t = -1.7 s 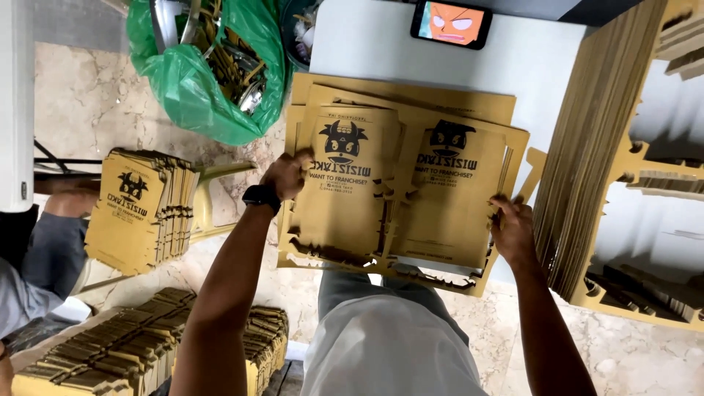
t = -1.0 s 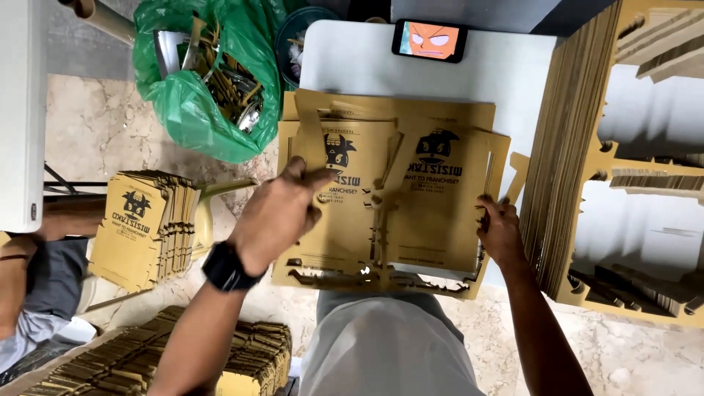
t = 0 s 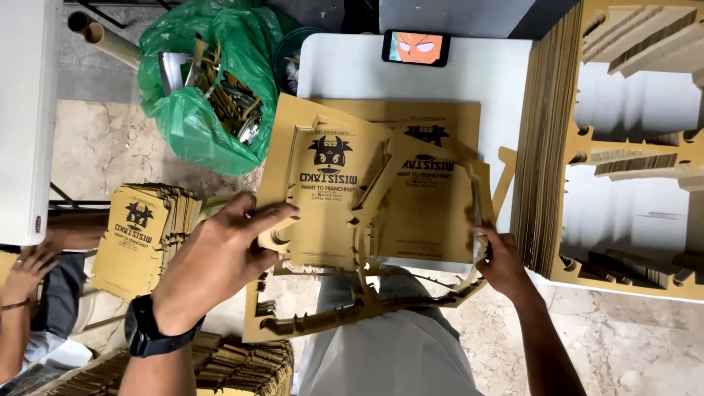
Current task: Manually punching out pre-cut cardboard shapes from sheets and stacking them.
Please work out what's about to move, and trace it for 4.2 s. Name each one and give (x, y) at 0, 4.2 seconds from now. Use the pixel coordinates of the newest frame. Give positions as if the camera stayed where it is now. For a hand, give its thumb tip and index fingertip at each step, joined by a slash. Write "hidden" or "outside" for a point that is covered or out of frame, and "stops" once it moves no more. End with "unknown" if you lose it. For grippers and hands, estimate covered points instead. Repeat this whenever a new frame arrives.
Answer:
bunch of punched-out cardboard frames: (368, 225) (212, 295)
left hand: (273, 256)/(295, 207) (11, 328)/(28, 266)
right hand: (481, 261)/(474, 229) (385, 299)/(371, 265)

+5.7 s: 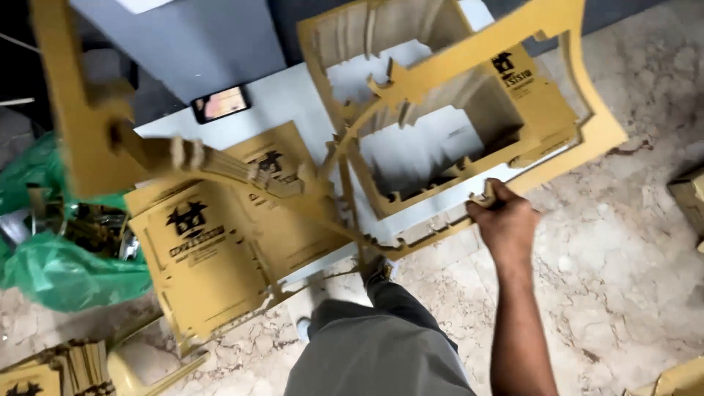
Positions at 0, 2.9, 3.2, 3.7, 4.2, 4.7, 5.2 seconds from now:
bunch of punched-out cardboard frames: (336, 160) (407, 97) (415, 91) (415, 97) (414, 101) (421, 85) (421, 85)
right hand: (466, 207)/(485, 184) (459, 185)/(474, 172) (459, 187)/(470, 175) (458, 183)/(471, 167) (452, 181)/(470, 178) (483, 181)/(520, 161) (500, 206)/(517, 194)

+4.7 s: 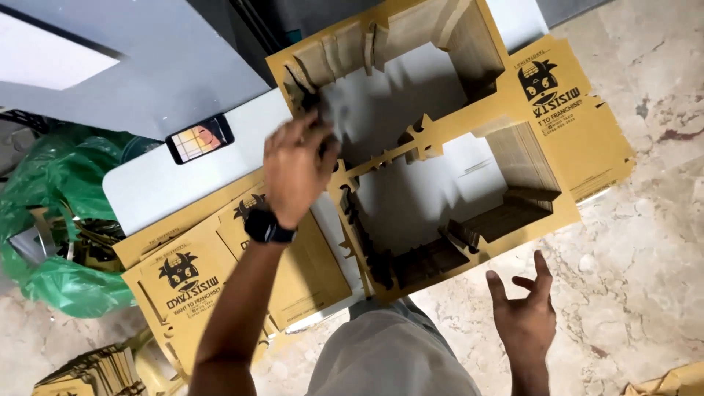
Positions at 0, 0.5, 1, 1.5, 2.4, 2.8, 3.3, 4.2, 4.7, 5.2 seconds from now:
thin cardboard scrap strip: hidden (345, 262) (345, 262) (345, 262) (345, 262) (345, 262) (343, 315) outside (232, 387) outside
left hand: (337, 145)/(334, 122) (357, 182)/(348, 172) (354, 178)/(347, 173) (361, 176)/(351, 167) (259, 332)/(255, 321) outside/(247, 394) (199, 378)/(197, 378) outside outside/(245, 388) outside
right hand: (489, 278)/(538, 254) (507, 303)/(530, 285) (487, 270)/(512, 249) (462, 253)/(481, 214) (480, 313)/(488, 310) (381, 310)/(392, 289) (379, 310)/(378, 309) outside (253, 365)/(235, 373) outside

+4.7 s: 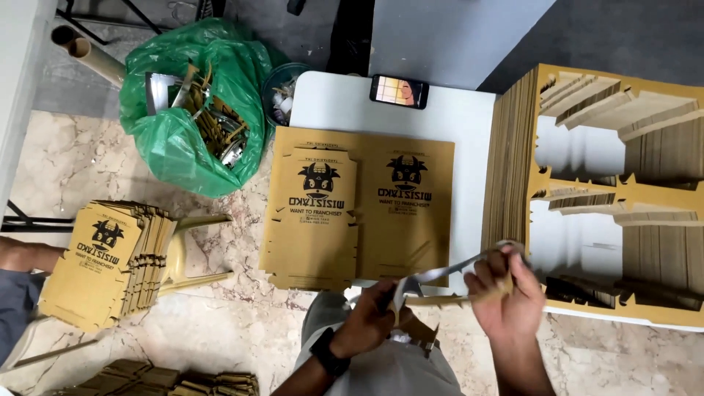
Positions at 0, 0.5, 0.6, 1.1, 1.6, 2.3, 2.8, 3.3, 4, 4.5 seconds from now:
thin cardboard scrap strip: (451, 275) (304, 297) (270, 303) (263, 243) (255, 161) (203, 47) (173, 112) (158, 94) hidden hidden
left hand: (408, 311)/(411, 292) (325, 297)/(327, 297) (296, 302)/(302, 304) (134, 322)/(97, 277) (89, 237)/(93, 227) (166, 137)/(170, 112) (84, 135)/(86, 124) (124, 119)/(123, 107) (25, 236)/(34, 230) (230, 274)/(239, 267)
right hand: (516, 260)/(503, 257) (339, 293)/(319, 272) (319, 339)/(292, 269) (252, 254)/(253, 232) (261, 126)/(258, 141) (214, 36)/(210, 46) (176, 147)/(185, 134) (171, 128)/(173, 127) (250, 230)/(252, 223) (345, 296)/(350, 293)

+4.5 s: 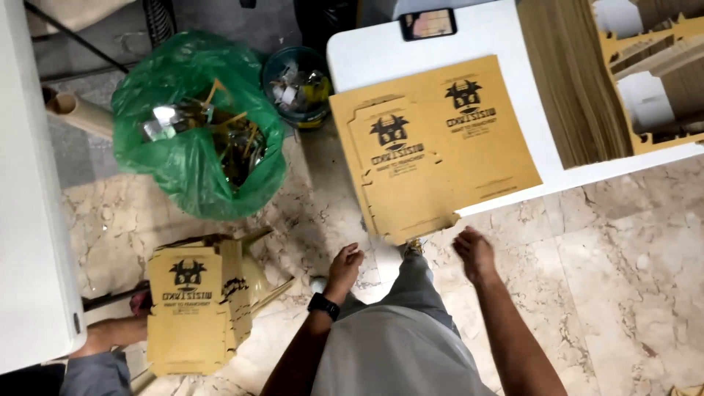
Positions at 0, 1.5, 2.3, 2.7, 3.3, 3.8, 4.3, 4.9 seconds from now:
printed die-cut cardboard box blanks: (405, 171) (695, 134) outside outside outside hidden hidden hidden
printed rectangular cardboard sheets: (445, 143) (445, 143) (445, 143) (445, 143) (445, 143) (445, 143) (419, 135) (425, 149)
left hand: (360, 251)/(357, 246) outside outside outside outside (548, 274)/(535, 270) (487, 220)/(481, 218) (487, 193)/(484, 201)
right hand: (464, 232)/(465, 229) outside outside outside outside (617, 195)/(610, 194) (510, 162)/(522, 153) (509, 173)/(516, 169)

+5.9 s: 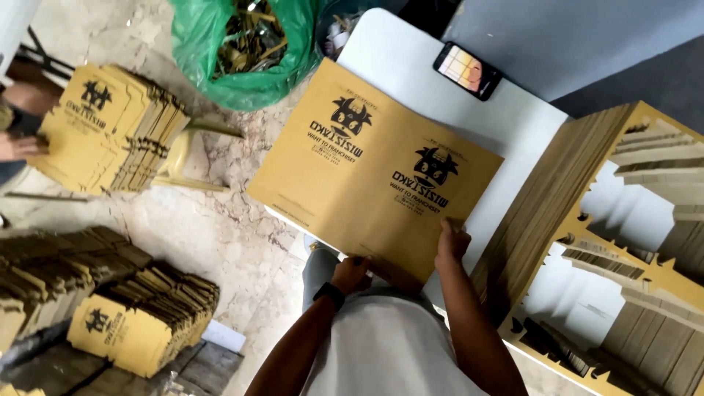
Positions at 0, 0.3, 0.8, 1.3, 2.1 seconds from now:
printed rectangular cardboard sheets: (374, 176) (369, 172) (367, 168) (369, 172) (329, 193)
left hand: (371, 258)/(366, 265) (339, 240)/(332, 249) (283, 148)/(275, 130) (289, 148)/(281, 135) (246, 115)/(236, 104)
right hand: (437, 213)/(447, 222) (434, 203)/(450, 214) (440, 215)/(455, 227) (448, 192)/(456, 212) (396, 295)/(397, 294)

